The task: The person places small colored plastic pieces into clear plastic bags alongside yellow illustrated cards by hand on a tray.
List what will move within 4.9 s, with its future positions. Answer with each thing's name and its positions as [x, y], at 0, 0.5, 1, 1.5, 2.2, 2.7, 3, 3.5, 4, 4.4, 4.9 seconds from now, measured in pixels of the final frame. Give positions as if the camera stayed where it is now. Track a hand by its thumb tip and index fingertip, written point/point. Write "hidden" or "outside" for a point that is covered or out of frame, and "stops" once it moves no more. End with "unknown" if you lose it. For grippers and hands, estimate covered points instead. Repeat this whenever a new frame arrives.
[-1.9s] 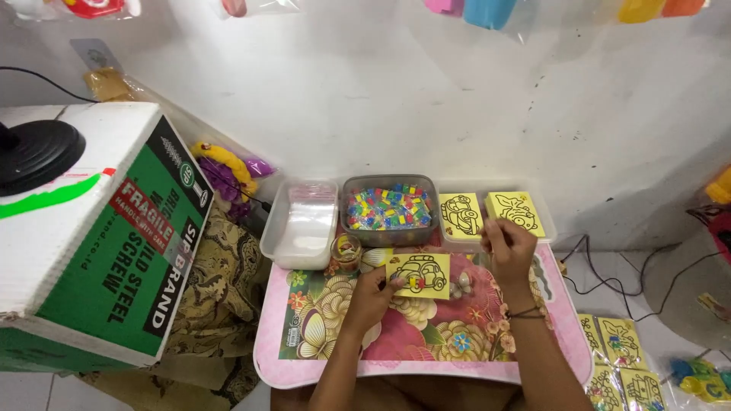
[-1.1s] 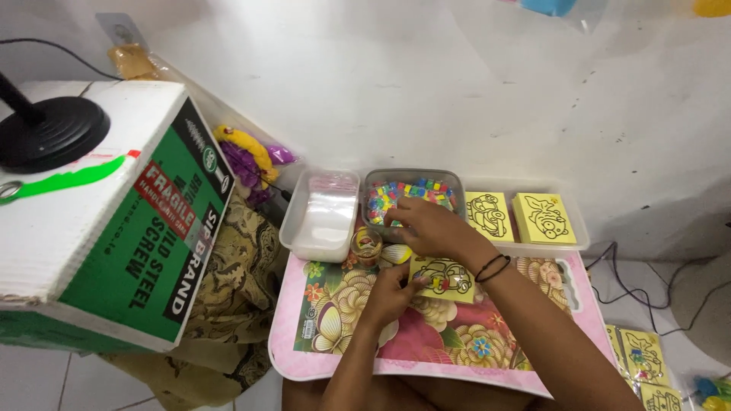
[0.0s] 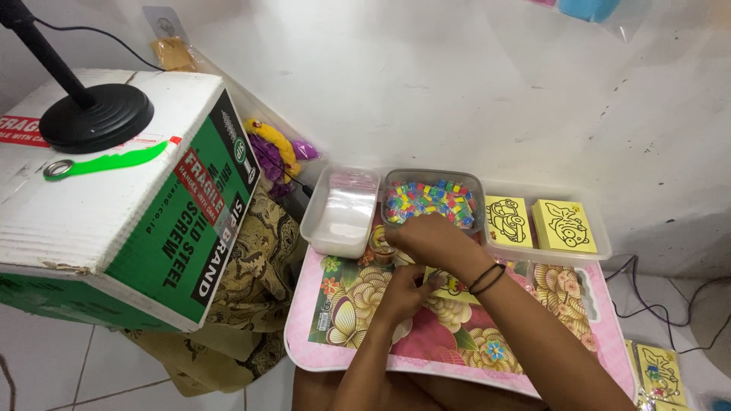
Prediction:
clear bag with yellow car card and colored pieces: [453, 287] [461, 281] [459, 278] [457, 273] stops
left hand: [443, 279]/[428, 295] [440, 280]/[443, 277] stops
right hand: [408, 243]/[394, 241] [407, 237]/[401, 238] [479, 250]/[483, 250] [551, 265]/[555, 268] [511, 292]/[516, 289] [526, 284]/[528, 288] [535, 280]/[537, 286] [532, 279]/[533, 285] [525, 287]/[526, 288] [531, 279]/[532, 280] [523, 292]/[524, 276]

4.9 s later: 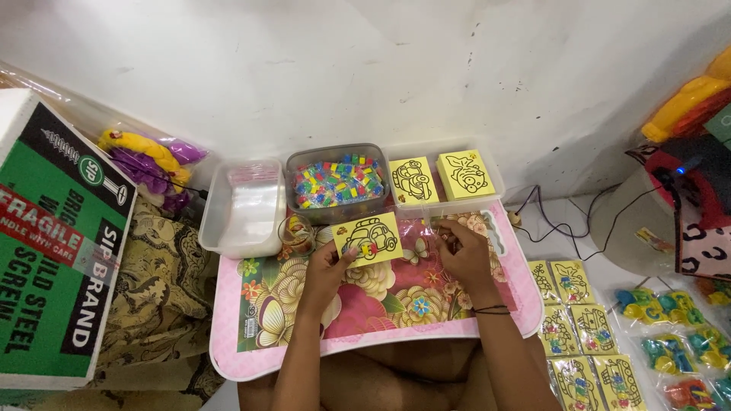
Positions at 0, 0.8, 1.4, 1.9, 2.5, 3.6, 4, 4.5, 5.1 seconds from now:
right hand: [436, 241]/[434, 226] [442, 224]/[439, 223] [442, 229]/[444, 228] [444, 232]/[446, 233] [443, 228]/[446, 234] [445, 221]/[448, 231] [442, 231]/[444, 234] stops

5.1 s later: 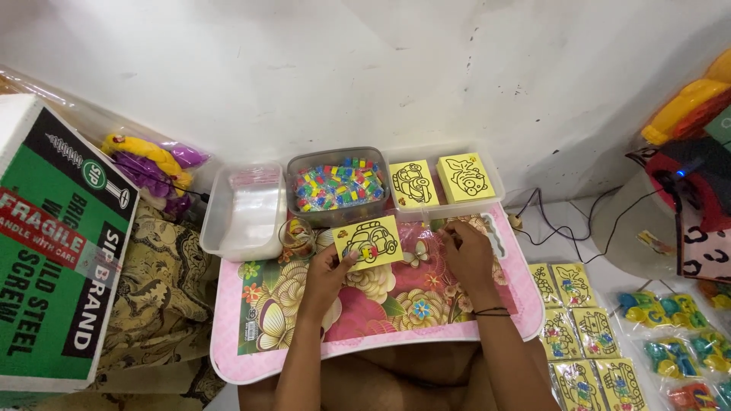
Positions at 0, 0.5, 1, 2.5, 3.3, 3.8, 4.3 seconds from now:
clear bag with yellow car card and colored pieces: [369, 243] [369, 244] [371, 244] [400, 259] [396, 265] stops
left hand: [356, 251]/[362, 256] [357, 253]/[362, 257] [355, 254]/[362, 255] [384, 270]/[388, 268] [385, 258]/[385, 257] stops
right hand: [443, 232]/[444, 235] [442, 230]/[441, 228] [438, 236]/[431, 231] [424, 249]/[426, 242] [425, 250]/[425, 239] [420, 250]/[421, 240] [411, 254]/[413, 233]

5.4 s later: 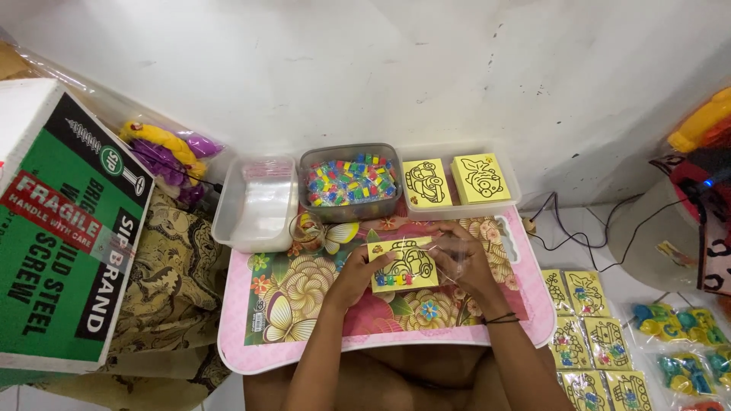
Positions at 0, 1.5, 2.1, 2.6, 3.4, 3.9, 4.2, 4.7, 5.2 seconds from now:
clear bag with yellow car card and colored pieces: [404, 264] [405, 265] [404, 260] [405, 258] [427, 242] [426, 253] [426, 253] [425, 248] [424, 246]
left hand: [392, 254]/[391, 256] [394, 255]/[395, 254] [391, 253]/[393, 256] [390, 253]/[395, 255] [419, 244]/[413, 237] [403, 268]/[407, 246] [409, 267]/[409, 249] [412, 279]/[411, 237] [409, 275]/[405, 239]
right hand: [426, 253]/[423, 248] [424, 257]/[415, 251] [462, 231]/[444, 241] [462, 224]/[450, 241] [440, 245]/[449, 258] [430, 254]/[445, 265] [432, 252]/[445, 266] [433, 249]/[434, 255] [428, 254]/[429, 236]

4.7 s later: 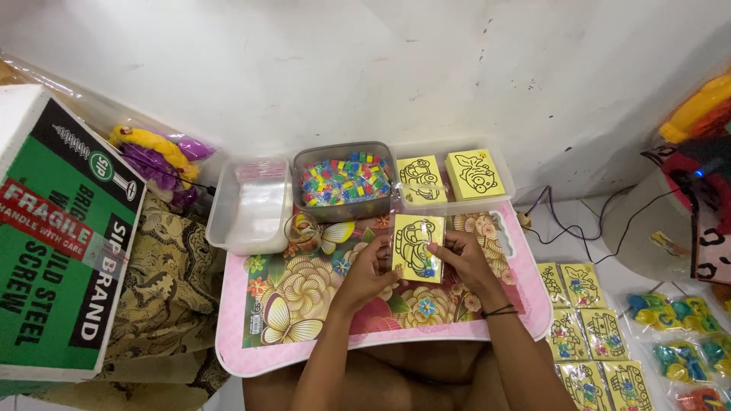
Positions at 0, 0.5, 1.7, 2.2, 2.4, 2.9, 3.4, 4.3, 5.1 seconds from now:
clear bag with yellow car card and colored pieces: [418, 245] [417, 244] [408, 243] [407, 242] [406, 242] stops
left hand: [405, 277]/[404, 235] [403, 273]/[399, 237] [400, 251]/[395, 238] stops
right hand: [426, 246]/[427, 253] [422, 251]/[422, 234] [428, 255]/[420, 232] [429, 256]/[420, 230] [425, 255]/[420, 231] [428, 254]/[424, 225] [425, 252]/[422, 224] [419, 258]/[421, 219] [418, 259]/[416, 218]

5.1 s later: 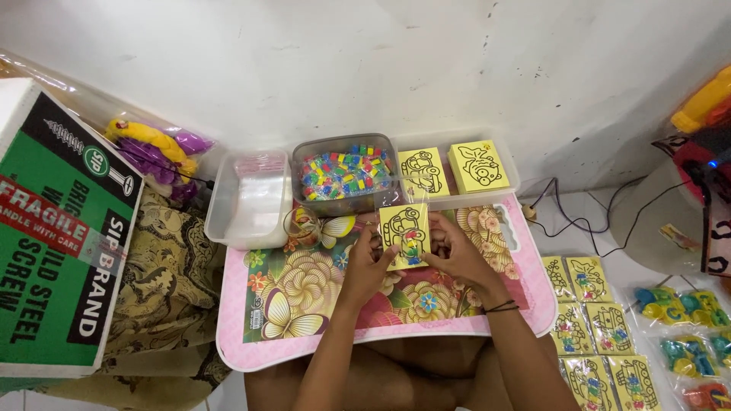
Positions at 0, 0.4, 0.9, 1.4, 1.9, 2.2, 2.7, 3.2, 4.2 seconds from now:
clear bag with yellow car card and colored pieces: [404, 235] [406, 236] [409, 238] [407, 243] [402, 243] [402, 243] [402, 244] [403, 245] [411, 255]
right hand: [421, 255]/[419, 214] [421, 253]/[422, 215] [427, 249]/[427, 216] [426, 253]/[421, 228] [421, 252]/[419, 244] [422, 248]/[420, 241] [420, 249]/[422, 249] [419, 248]/[421, 250] [431, 241]/[437, 203]

